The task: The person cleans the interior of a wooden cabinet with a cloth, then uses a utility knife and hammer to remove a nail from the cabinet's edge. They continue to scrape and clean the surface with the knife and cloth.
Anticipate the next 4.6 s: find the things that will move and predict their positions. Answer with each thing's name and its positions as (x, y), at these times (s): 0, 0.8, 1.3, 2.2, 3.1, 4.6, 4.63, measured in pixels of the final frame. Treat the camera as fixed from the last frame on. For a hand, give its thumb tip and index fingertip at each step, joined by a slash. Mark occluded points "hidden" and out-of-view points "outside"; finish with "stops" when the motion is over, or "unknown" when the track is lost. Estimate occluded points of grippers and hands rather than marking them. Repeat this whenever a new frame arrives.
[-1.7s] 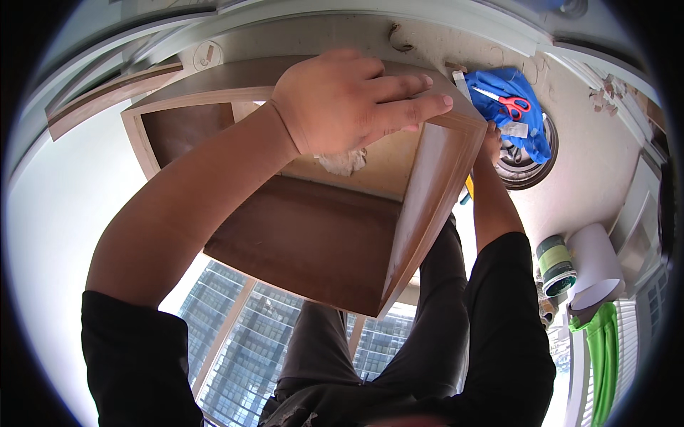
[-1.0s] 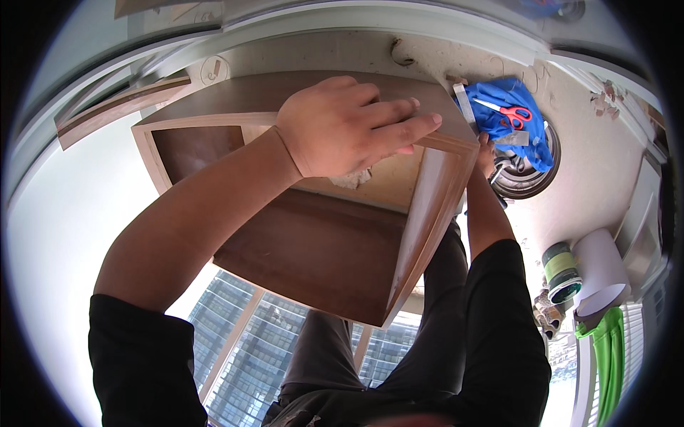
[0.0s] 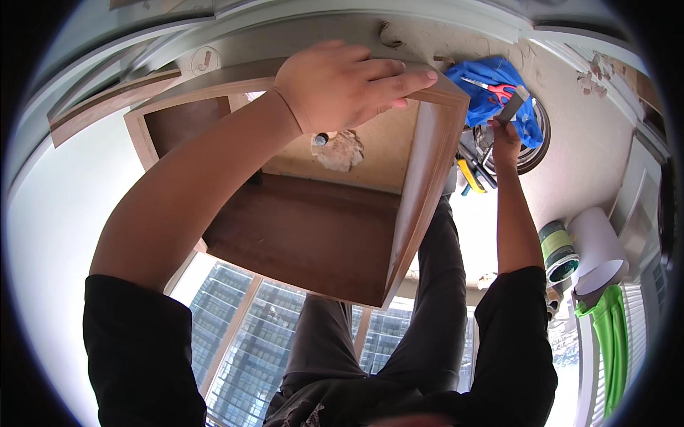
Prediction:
flat metal scraper blade: (511, 108) (143, 142) hidden hidden (146, 81) (143, 99) (140, 90)
left hand: (389, 100)/(430, 79) (158, 140)/(136, 134) (152, 146)/(143, 146) stops
right hand: (493, 121)/(494, 116) (337, 45)/(332, 29) (127, 93)/(131, 90) (135, 95)/(140, 88) (152, 71)/(151, 70) (149, 80)/(149, 79) (149, 77)/(150, 74)

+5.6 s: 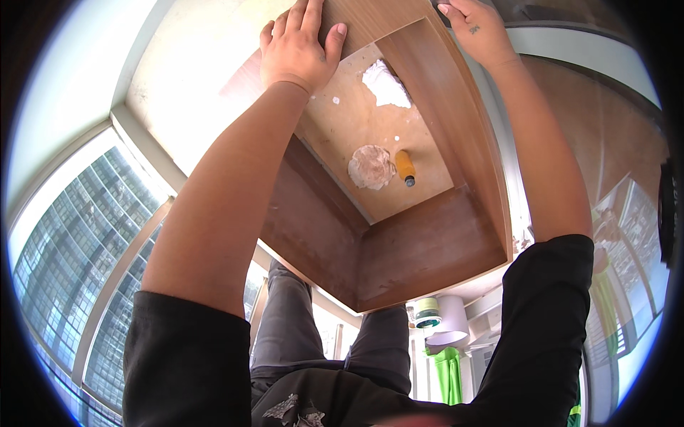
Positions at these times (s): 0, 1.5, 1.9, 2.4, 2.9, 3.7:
flat metal scraper blade: (441, 11) hidden hidden (472, 121) (486, 156) (501, 205)
left hand: (338, 27)/outside (335, 28)/outside (335, 25)/outside (334, 24)/outside (333, 21)/outside (320, 14)/outside
right hand: (451, 6)/(460, 12) (459, 25)/(459, 27) (450, 25)/(453, 26) (503, 120)/(496, 109) (463, 29)/(461, 25) (521, 204)/(516, 197)

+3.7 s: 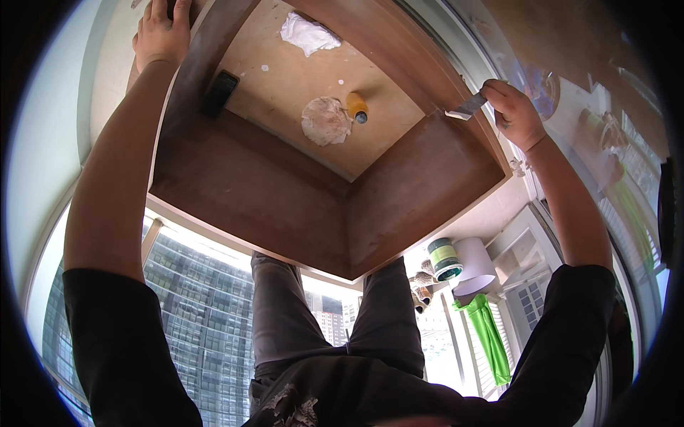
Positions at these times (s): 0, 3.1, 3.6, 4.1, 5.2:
flat metal scraper blade: (469, 106) (520, 179) (532, 181) (544, 183) (490, 171)
right hand: (495, 98)/(483, 89) (529, 179)/(522, 172) (473, 66)/(466, 64) (536, 192)/(534, 183) (479, 182)/(465, 177)

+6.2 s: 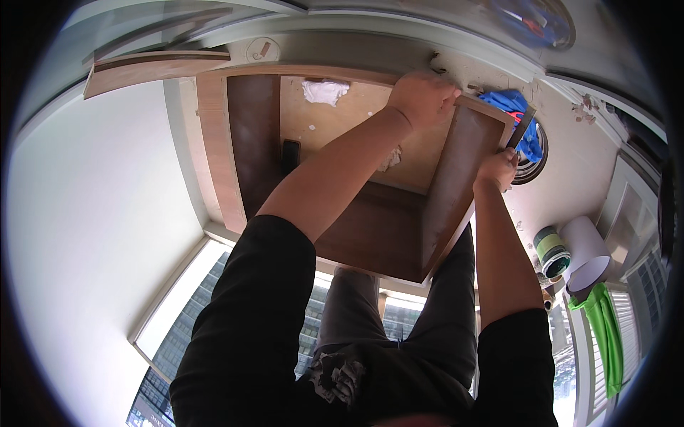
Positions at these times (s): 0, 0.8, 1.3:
left hand: (453, 92)/(446, 94) (239, 65)/(240, 66) (433, 53)/(424, 27)

